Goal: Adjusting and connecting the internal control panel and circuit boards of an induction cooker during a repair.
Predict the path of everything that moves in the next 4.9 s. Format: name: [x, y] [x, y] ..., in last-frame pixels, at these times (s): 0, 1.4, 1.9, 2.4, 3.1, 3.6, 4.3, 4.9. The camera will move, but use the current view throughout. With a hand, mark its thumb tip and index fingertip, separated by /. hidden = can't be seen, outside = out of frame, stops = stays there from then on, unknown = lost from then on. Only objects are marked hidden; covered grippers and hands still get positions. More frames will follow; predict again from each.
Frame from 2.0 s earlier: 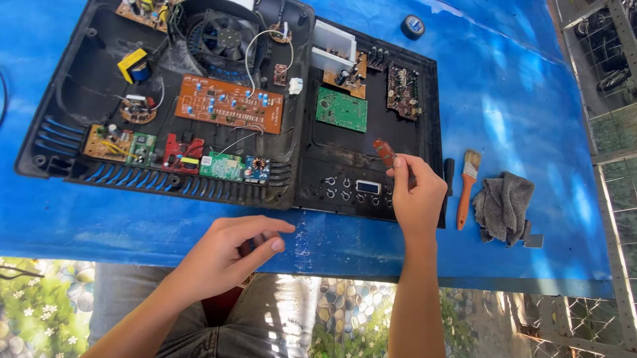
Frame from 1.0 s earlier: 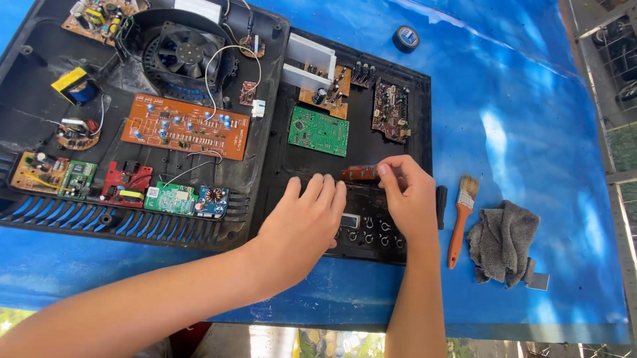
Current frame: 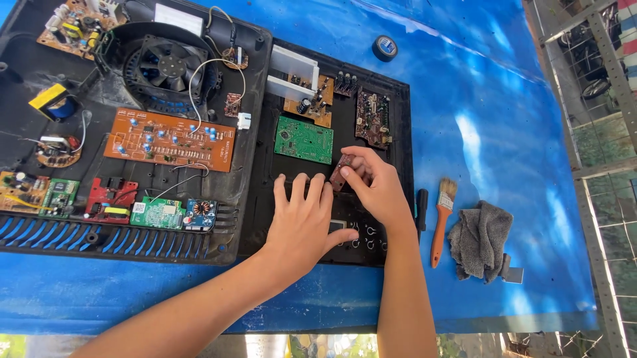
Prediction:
small reddish-brown circuit board: [341, 171] [348, 175] [347, 175] [346, 174] [350, 172] [423, 167] [368, 165] [368, 165]
left hand: [354, 237]/[323, 190] [357, 217]/[322, 192] [355, 216]/[330, 174] [341, 215]/[330, 179] [340, 214]/[331, 181] [350, 225]/[332, 192] stops
right hand: [345, 169]/[344, 152] [337, 181]/[342, 168] [340, 181]/[342, 166] [343, 177]/[344, 162] [343, 177]/[346, 162] [412, 150]/[415, 147] [370, 156]/[365, 156] [368, 157]/[364, 155]

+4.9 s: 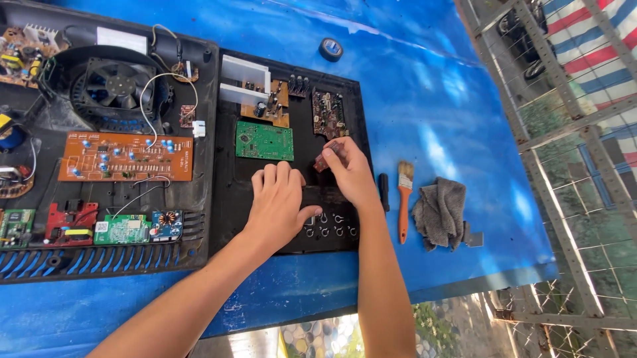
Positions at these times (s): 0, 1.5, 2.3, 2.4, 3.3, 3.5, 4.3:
left hand: [316, 213]/[298, 188] [336, 202]/[305, 179] [322, 181]/[302, 184] [320, 178]/[302, 185] [319, 178]/[303, 184] [319, 178]/[302, 184] [322, 174]/[302, 185]
right hand: [326, 149]/[322, 148] [328, 145]/[324, 146] [336, 142]/[332, 144] [336, 142]/[332, 144] [339, 141]/[334, 143] stops

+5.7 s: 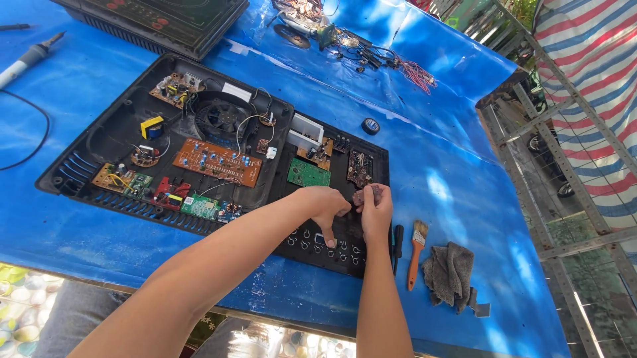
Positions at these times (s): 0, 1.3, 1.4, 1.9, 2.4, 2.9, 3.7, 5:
small reddish-brown circuit board: [366, 196] [368, 195] [368, 195] [369, 197] [367, 199] [367, 198] [364, 198] [286, 151]
left hand: [331, 249]/[334, 217] [334, 243]/[331, 215] [333, 243]/[332, 214] [334, 220]/[332, 215] [335, 209]/[337, 211] [334, 277]/[334, 234] [330, 265]/[341, 237] [271, 138]/[270, 143]
right hand: [372, 187]/[366, 188] [374, 186]/[368, 188] [374, 186]/[368, 188] [374, 188]/[369, 190] [373, 189]/[368, 193] [372, 190]/[369, 193] [368, 188]/[367, 192] [279, 164]/[295, 149]

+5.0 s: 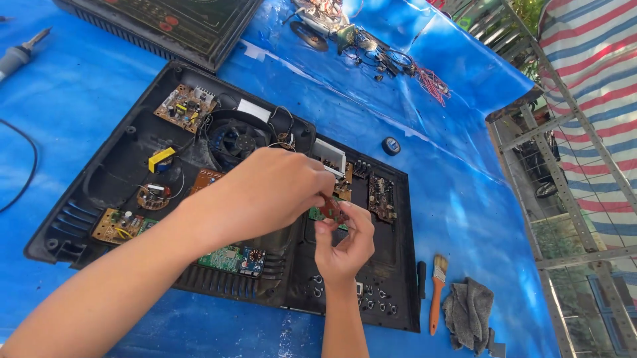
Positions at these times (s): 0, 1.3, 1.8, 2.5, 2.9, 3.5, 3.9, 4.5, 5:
small reddish-brown circuit board: [331, 210] [305, 212] [315, 214] [303, 206] stops
left hand: [316, 197]/[314, 200] [302, 224]/[302, 210] [319, 229]/[302, 214] [294, 218]/[293, 211] [292, 218]/[292, 211] [293, 219]/[291, 213] [294, 221]/[293, 213] [293, 218]/[292, 213] [295, 217]/[303, 207]
right hand: [322, 223]/[341, 206] [311, 222]/[325, 219] [321, 224]/[333, 219] [313, 223]/[320, 212] stops

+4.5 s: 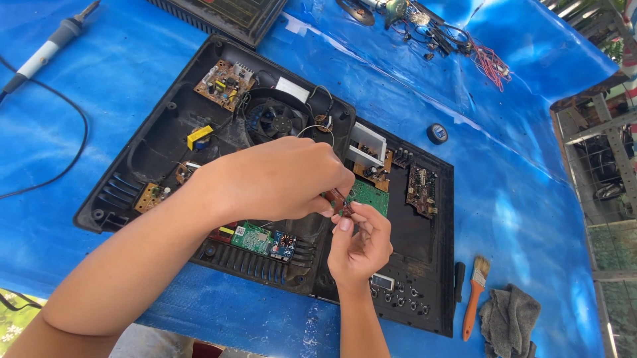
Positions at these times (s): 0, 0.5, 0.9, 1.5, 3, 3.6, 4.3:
left hand: [324, 209]/[324, 204] [327, 209]/[336, 198] [325, 209]/[335, 197] [325, 209]/[337, 198] [325, 209]/[332, 196] [332, 202]/[324, 191] [323, 208]/[329, 187]
right hand: [345, 221]/[354, 207] [351, 217]/[355, 205] [347, 216]/[355, 204] [349, 217]/[357, 205] [347, 217]/[352, 206] [344, 209]/[357, 190] [343, 212]/[354, 196]

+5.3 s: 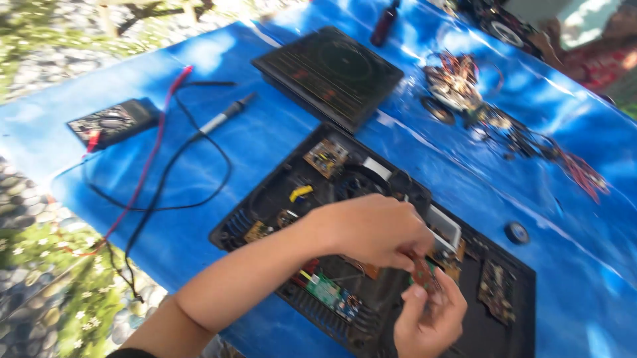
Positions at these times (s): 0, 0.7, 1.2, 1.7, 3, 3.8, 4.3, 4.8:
small reddish-brown circuit board: [422, 272] [428, 272] [426, 276] [432, 279] [420, 277] [453, 282] [462, 284] [461, 274]
left hand: [412, 266]/[399, 259] [417, 273]/[408, 266] [413, 274]/[406, 264] [425, 271]/[411, 263] [411, 274]/[411, 268] [453, 284]/[459, 267] [456, 281]/[449, 281] [459, 268]/[444, 265]
right hand: [421, 289]/[438, 273] [428, 277]/[440, 274] [422, 272]/[418, 278] [425, 278]/[440, 276] [419, 284]/[426, 283] [447, 293]/[455, 291] [449, 291]/[464, 284] [438, 296]/[464, 278]

